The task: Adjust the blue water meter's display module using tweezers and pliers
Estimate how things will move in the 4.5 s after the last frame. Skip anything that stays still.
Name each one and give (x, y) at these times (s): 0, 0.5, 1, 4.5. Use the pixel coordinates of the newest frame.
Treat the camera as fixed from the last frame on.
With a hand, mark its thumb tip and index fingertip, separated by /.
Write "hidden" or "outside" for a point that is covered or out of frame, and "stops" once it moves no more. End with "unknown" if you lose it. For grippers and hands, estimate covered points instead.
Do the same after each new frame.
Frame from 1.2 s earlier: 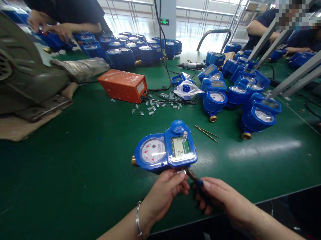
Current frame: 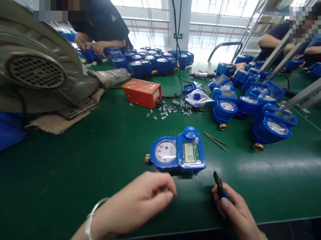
blue water meter: (178, 152) (178, 150) (178, 163) hidden
blue-handled cutting pliers: (221, 188) (222, 186) (233, 163) (209, 184)
left hand: (174, 192)/(175, 197) (203, 165)/(187, 134) (185, 190)/(190, 166) unknown
right hand: (221, 200)/(212, 193) (222, 197)/(214, 188) (234, 170)/(223, 165) (221, 196)/(204, 184)

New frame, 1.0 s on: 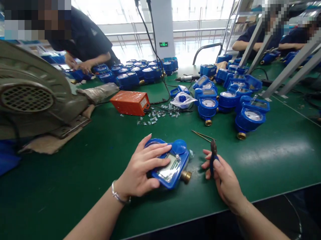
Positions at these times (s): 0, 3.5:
blue-handled cutting pliers: (214, 155) (193, 177)
right hand: (214, 161)/(207, 158) (202, 185)/(190, 178)

